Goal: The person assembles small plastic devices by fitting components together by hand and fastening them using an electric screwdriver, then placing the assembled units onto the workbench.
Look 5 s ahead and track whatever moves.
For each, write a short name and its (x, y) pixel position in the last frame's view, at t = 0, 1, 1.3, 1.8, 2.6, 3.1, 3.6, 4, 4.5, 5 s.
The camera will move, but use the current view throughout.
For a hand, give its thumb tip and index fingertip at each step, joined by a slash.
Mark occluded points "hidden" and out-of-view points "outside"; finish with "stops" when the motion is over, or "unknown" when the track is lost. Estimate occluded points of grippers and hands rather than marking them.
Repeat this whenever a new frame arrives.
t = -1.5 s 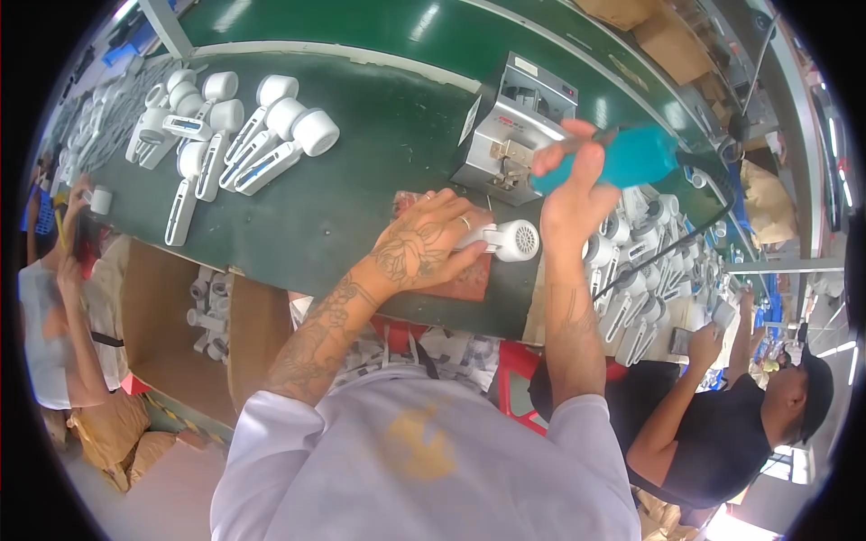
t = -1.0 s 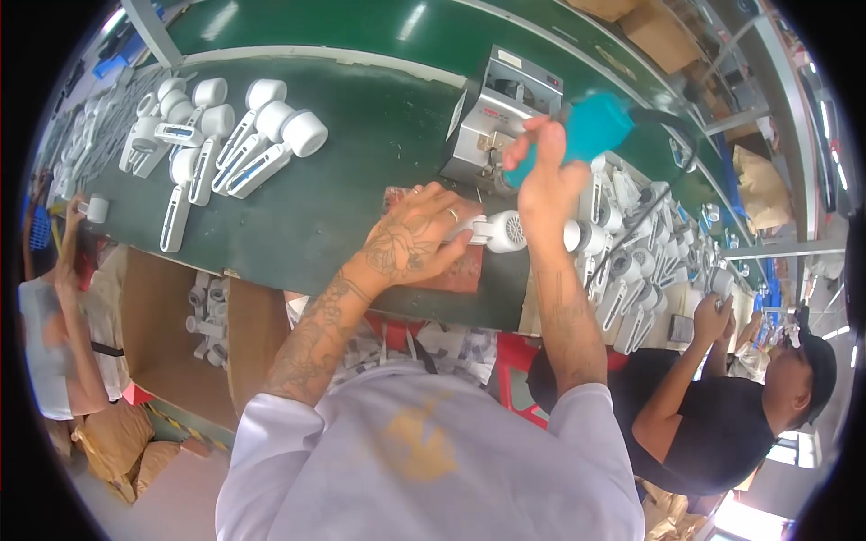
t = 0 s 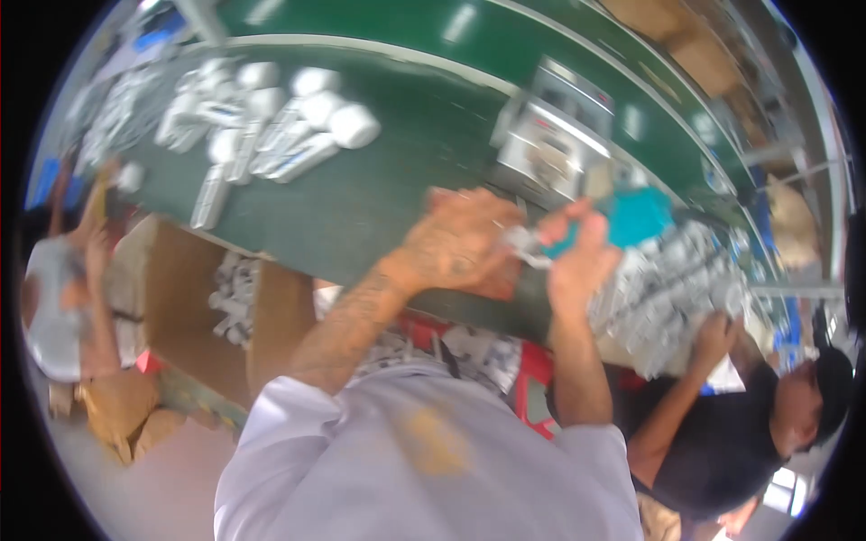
teal electric screwdriver: (616, 223) (643, 389) (649, 399) (675, 243) (630, 184) (609, 182) (635, 148) (638, 170) (618, 210) (611, 203)
white handheld fan: (522, 243) (211, 164) (211, 164) hidden hidden hidden hidden hidden hidden hidden
white handheld fan: hidden (600, 286) (595, 273) (538, 259) (531, 237) (528, 235) (531, 235) (530, 234) (530, 236) (519, 234)
left hand: (505, 253)/(521, 230) (585, 309)/(563, 288) (592, 305)/(577, 281) (515, 255)/(522, 237) (514, 244)/(515, 219) (515, 245)/(517, 221) (513, 245)/(514, 222) (512, 240)/(520, 221) (510, 242)/(519, 222) (507, 247)/(517, 222)
right hand: (594, 214)/(569, 214) (628, 407)/(601, 357) (635, 417)/(609, 365) (668, 234)/(633, 200) (607, 165)/(584, 162) (587, 170)/(567, 176) (607, 127)/(590, 130) (622, 152)/(591, 155) (599, 198)/(573, 196) (592, 198)/(570, 200)

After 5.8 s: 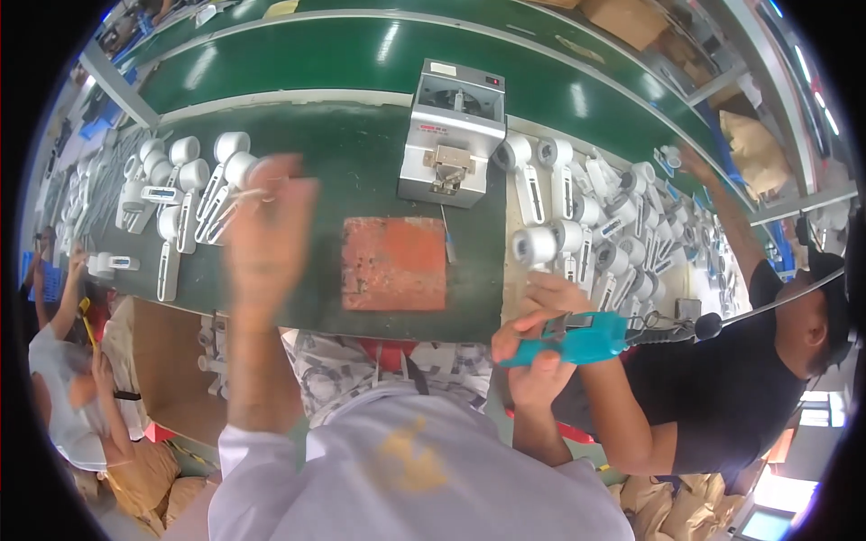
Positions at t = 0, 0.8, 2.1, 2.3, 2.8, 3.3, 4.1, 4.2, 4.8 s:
teal electric screwdriver: (571, 342) (579, 353) (515, 124) (500, 116) (524, 171) (505, 184) (496, 118) (498, 122) (518, 206)
white handheld fan: (522, 172) (543, 189) (436, 261) (438, 258) (441, 256) (438, 257) (442, 256) stops
left hand: (297, 197)/(283, 172) (523, 225)/(523, 195) (436, 270)/(436, 241) (436, 269)/(436, 241) (437, 267)/(437, 237) (436, 268)/(434, 235) (428, 259)/(433, 236) stops
right hand: (547, 365)/(524, 322) (558, 375)/(530, 327) (487, 113)/(471, 117) (472, 106)/(461, 114) (484, 163)/(471, 161) (473, 181)/(463, 185) (470, 117)/(461, 125) (474, 117)/(459, 131) (483, 206)/(469, 203)

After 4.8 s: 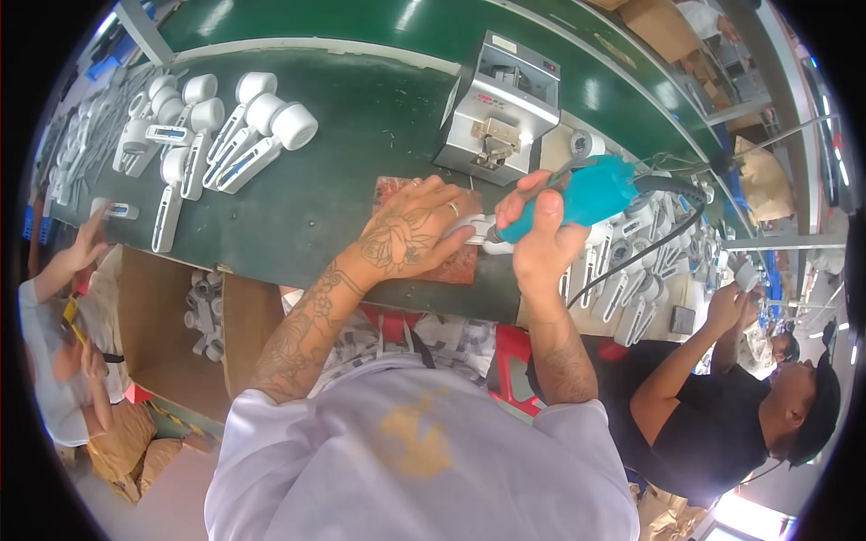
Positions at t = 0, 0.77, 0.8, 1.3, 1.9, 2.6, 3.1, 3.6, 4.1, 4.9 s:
teal electric screwdriver: (575, 197) (622, 312) (620, 326) (596, 325) (618, 359) (607, 319) (604, 143) (563, 120) (567, 166) (577, 113)
white handheld fan: (482, 230) (472, 260) (461, 259) (123, 227) (128, 203) stops
white handheld fan: (557, 252) (557, 252) (557, 252) (557, 252) (557, 252) (502, 244) (486, 227) stops
left hand: (465, 234)/(472, 206) (438, 279)/(447, 253) (425, 281)/(430, 251) (133, 227)/(119, 228) (559, 280)/(535, 264) (481, 258)/(483, 238) (468, 236)/(473, 212) (466, 240)/(472, 209) (467, 243)/(469, 210) (464, 227)/(469, 209)
right hand: (546, 190)/(523, 184) (609, 328)/(556, 274) (604, 345)/(554, 289) (604, 343)/(560, 293) (605, 382)/(577, 327) (598, 334)/(571, 288) (593, 139)/(555, 117) (544, 107)/(522, 114) (541, 157)/(525, 153) (553, 95)/(531, 98)

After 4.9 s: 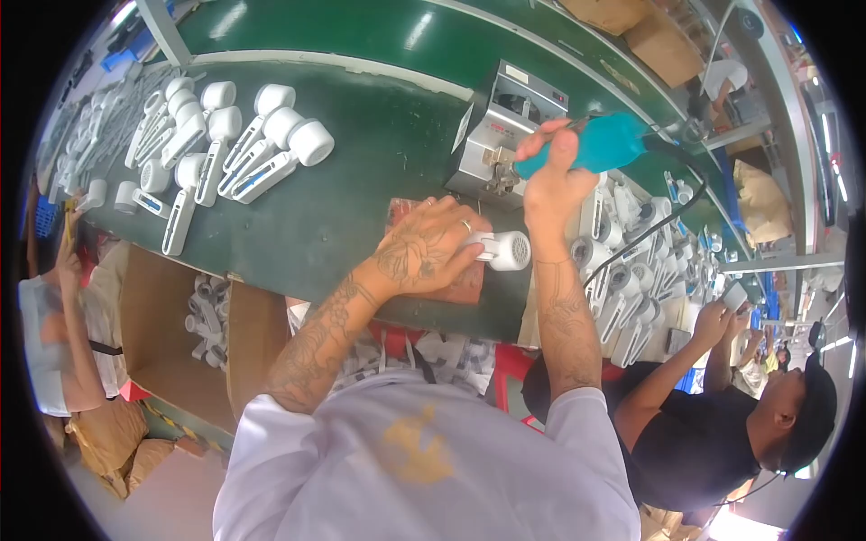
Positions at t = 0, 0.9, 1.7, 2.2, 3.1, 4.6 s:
teal electric screwdriver: (587, 146) (584, 224) (612, 289) (584, 329) (601, 352) (581, 195)
white handheld fan: (490, 248) (491, 249) (491, 269) hidden hidden hidden
white handheld fan: (595, 193) (595, 193) (595, 193) (604, 191) (619, 189) (488, 251)
left hand: (474, 249)/(480, 231) (476, 252)/(482, 232) (462, 283)/(471, 260) (166, 139)/(152, 128) (602, 200)/(600, 180) (476, 267)/(477, 232)
right hand: (567, 130)/(545, 129) (567, 216)/(539, 206) (624, 287)/(586, 256) (570, 343)/(551, 312) (583, 361)/(576, 328) (556, 184)/(537, 175)

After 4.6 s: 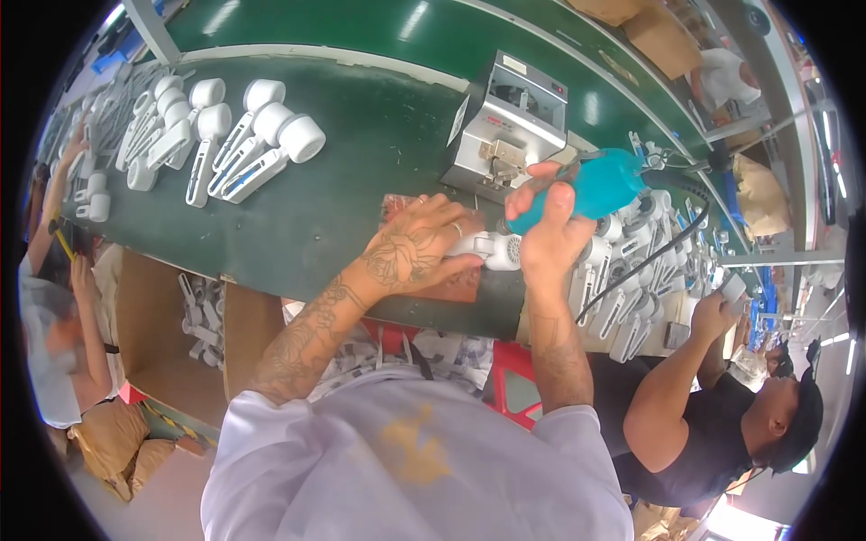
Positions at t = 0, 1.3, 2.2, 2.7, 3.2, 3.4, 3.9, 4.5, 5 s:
teal electric screwdriver: (582, 191) (584, 160) (579, 220) (618, 329) (607, 355) (623, 381) (617, 378) (617, 302) (579, 137)
white handheld fan: (486, 248) (486, 245) (487, 244) (376, 209) (140, 213) stops
white handheld fan: (596, 273) (596, 273) (596, 273) (596, 273) (596, 273) (596, 273) (578, 262) (498, 266) (487, 250)
left hand: (474, 264)/(474, 227) (467, 247)/(480, 220) (472, 249)/(478, 223) (356, 246)/(343, 216) (213, 189)/(189, 172) (555, 271)/(543, 246) (566, 278)/(557, 258) (474, 275)/(476, 259) (473, 264)/(478, 233)
right hand: (557, 180)/(536, 170) (563, 146)/(537, 148) (553, 216)/(527, 214) (642, 342)/(597, 303) (599, 374)/(564, 325) (608, 398)/(583, 347) (606, 399)/(584, 350) (607, 313)/(567, 261) (559, 125)/(539, 120)

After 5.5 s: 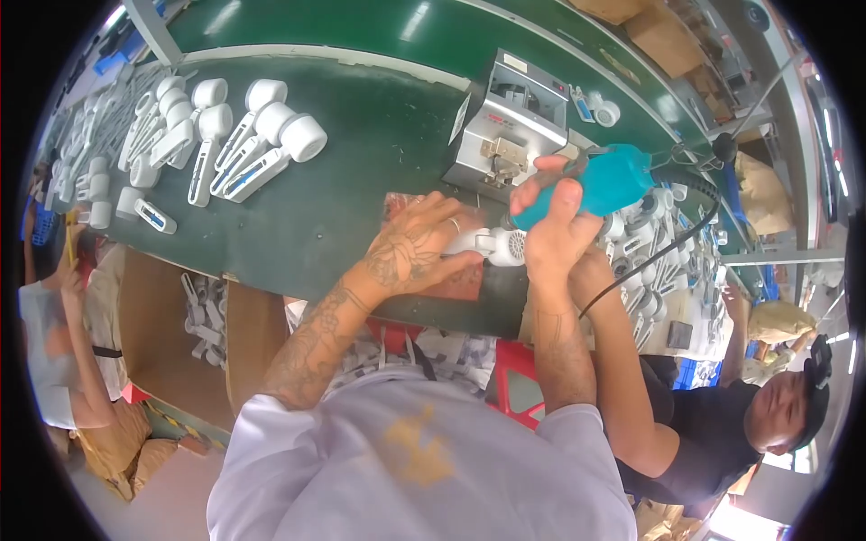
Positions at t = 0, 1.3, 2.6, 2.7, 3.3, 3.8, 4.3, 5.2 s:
teal electric screwdriver: (590, 185) (576, 133) (569, 213) (587, 235) (607, 331) (600, 351) (603, 377) (600, 154)
white handheld fan: (487, 243) (487, 246) (474, 241) (487, 256) (116, 264) (127, 241) (143, 215) (143, 215)
white handheld fan: hidden hidden hidden hidden (573, 246) (573, 246) (569, 238) (487, 252)
left hand: (471, 259)/(474, 221) (472, 249)/(476, 226) (469, 248)/(476, 222) (469, 273)/(477, 250) (140, 259)/(119, 270) (177, 160)/(167, 145) (584, 269)/(571, 256) (476, 257)/(474, 230)
right hand: (563, 172)/(541, 162) (548, 119)/(535, 123) (552, 212)/(528, 208) (581, 234)/(544, 218) (618, 346)/(579, 300) (586, 373)/(559, 322) (588, 396)/(568, 348) (587, 138)/(558, 131)

